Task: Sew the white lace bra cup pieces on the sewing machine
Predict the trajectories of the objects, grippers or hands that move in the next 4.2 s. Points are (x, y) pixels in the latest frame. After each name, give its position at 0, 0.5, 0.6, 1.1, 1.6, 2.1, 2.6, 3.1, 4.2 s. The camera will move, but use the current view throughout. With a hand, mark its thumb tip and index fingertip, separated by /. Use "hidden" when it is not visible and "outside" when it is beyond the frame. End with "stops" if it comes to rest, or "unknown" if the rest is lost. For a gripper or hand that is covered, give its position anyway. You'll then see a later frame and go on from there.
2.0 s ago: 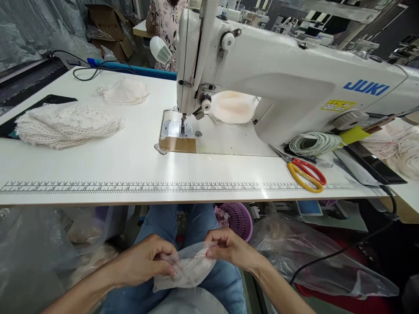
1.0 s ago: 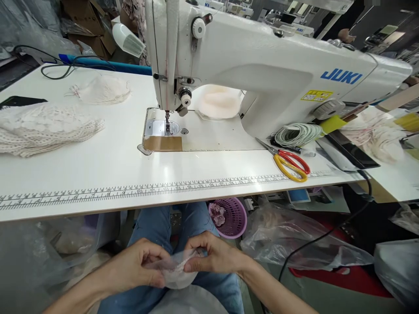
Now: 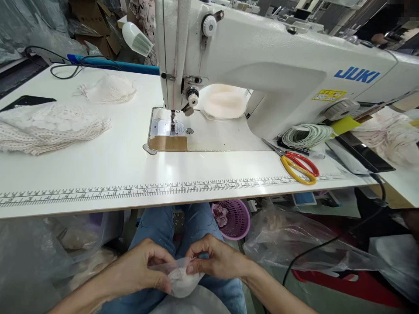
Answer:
white lace bra cup piece: (181, 278) (181, 276) (180, 276) (180, 277) (180, 273) (178, 276) (177, 272) (177, 267) (178, 273)
left hand: (176, 291)/(180, 283) (174, 275)/(171, 281) (174, 276)/(170, 281) (175, 274)/(170, 282) (176, 275)/(167, 281) (171, 281)/(171, 280) (168, 277)/(174, 270) (172, 269)/(173, 278) (180, 265)/(173, 268)
right hand: (184, 274)/(185, 275) (185, 281)/(187, 272) (185, 280)/(186, 272) (184, 284)/(183, 271) (182, 277)/(183, 273) (185, 272)/(184, 269) (182, 278)/(182, 266) (180, 265)/(178, 264) (180, 262)/(180, 258)

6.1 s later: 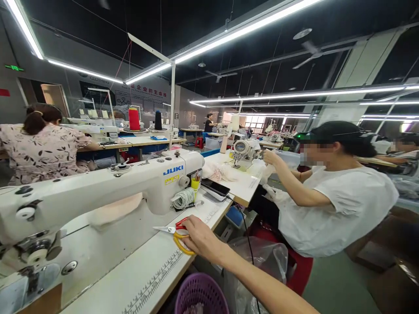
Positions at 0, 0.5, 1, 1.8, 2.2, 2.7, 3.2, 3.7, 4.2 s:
red and yellow scissors: (180, 235) (180, 272) outside outside outside outside outside outside outside
right hand: (186, 237)/(183, 231) (184, 292)/(186, 268) outside outside unknown

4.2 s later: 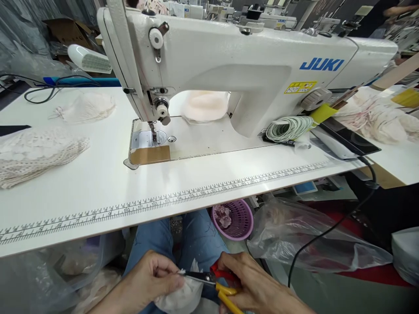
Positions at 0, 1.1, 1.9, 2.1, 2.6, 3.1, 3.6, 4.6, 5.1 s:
white lace bra cup piece: (181, 296) (181, 295) (179, 293) (179, 293) (179, 294) (179, 294) (181, 296) (166, 292) (168, 292)
red and yellow scissors: (219, 284) (221, 282) (220, 284) (221, 285) (220, 287) (221, 288) (219, 287) (242, 160) (246, 162)
left hand: (188, 278)/(179, 291) (185, 278)/(181, 286) (185, 275)/(182, 285) (184, 275)/(183, 283) (188, 279)/(183, 290) (189, 280)/(182, 291) (190, 283)/(179, 297) (172, 283)/(171, 283) (168, 292)/(160, 287)
right hand: outside/(222, 281) (217, 309)/(219, 272) outside/(218, 275) outside/(219, 278) outside/(220, 279) outside/(222, 282) outside/(219, 279) (244, 167)/(240, 159) (166, 295)/(180, 279)

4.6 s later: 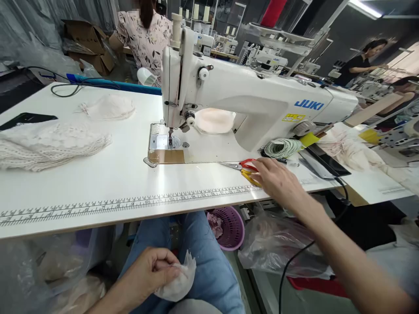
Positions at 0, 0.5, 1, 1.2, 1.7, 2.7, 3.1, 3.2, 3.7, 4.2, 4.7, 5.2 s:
white lace bra cup piece: (179, 280) (180, 280) (183, 282) (184, 281) (184, 283) (189, 279) (182, 290) (183, 290) (179, 286) (179, 276) (178, 270) (178, 270)
left hand: (187, 269)/(180, 275) (183, 278)/(170, 277) (177, 283)/(174, 287) (178, 281)/(176, 287) (176, 287)/(178, 290) (173, 290)/(173, 299) (177, 287)/(177, 303) (178, 288)/(177, 305) (169, 300)/(167, 300) (167, 284)/(171, 269) (162, 273)/(165, 270) (158, 280)/(160, 277)
right hand: (250, 175)/(246, 168) (179, 281)/(189, 271) (182, 283)/(185, 275) (184, 279)/(188, 274) (188, 280)/(191, 275) (199, 281)/(198, 275) (201, 287)/(197, 278) (197, 296)/(190, 280) (189, 279)/(190, 275) (196, 271)/(198, 268) stops

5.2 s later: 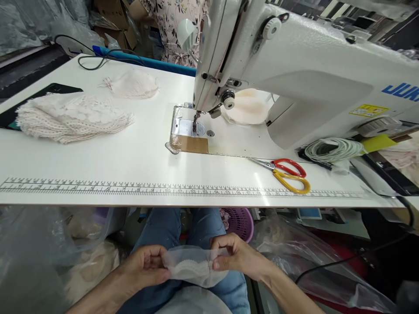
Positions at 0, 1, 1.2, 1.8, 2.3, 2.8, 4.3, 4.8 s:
white lace bra cup piece: (193, 266) (194, 271) (193, 271) (192, 274) (187, 279) (189, 278) (175, 272) (81, 95)
left hand: (173, 273)/(174, 267) (192, 278)/(188, 279) (190, 284)/(184, 278) (187, 280)/(179, 279) (181, 295)/(170, 292) (189, 290)/(176, 292) (172, 282)/(156, 285) unknown
right hand: (211, 271)/(212, 266) (200, 280)/(198, 272) (198, 274)/(196, 269) (207, 289)/(201, 272) (206, 298)/(198, 273) (194, 301)/(189, 271) (180, 285)/(180, 277) (84, 16)/(108, 48)

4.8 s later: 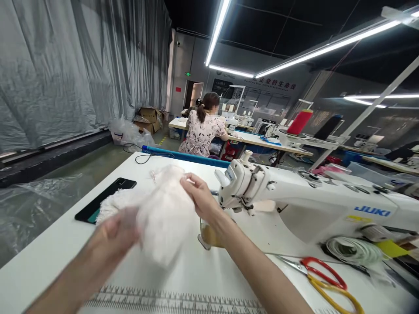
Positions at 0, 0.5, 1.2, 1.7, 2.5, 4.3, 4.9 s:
white lace bra cup piece: (165, 215) (171, 175) stops
white lace bra cup piece: (119, 203) (119, 203) (144, 210) (148, 214) (158, 221) (176, 274) (284, 251)
right hand: (180, 178)/(180, 181) (183, 162)/(185, 160) (168, 203)/(170, 205) (165, 187)/(161, 191) (152, 202)/(149, 201) (197, 264)/(196, 271) (282, 242)/(281, 248)

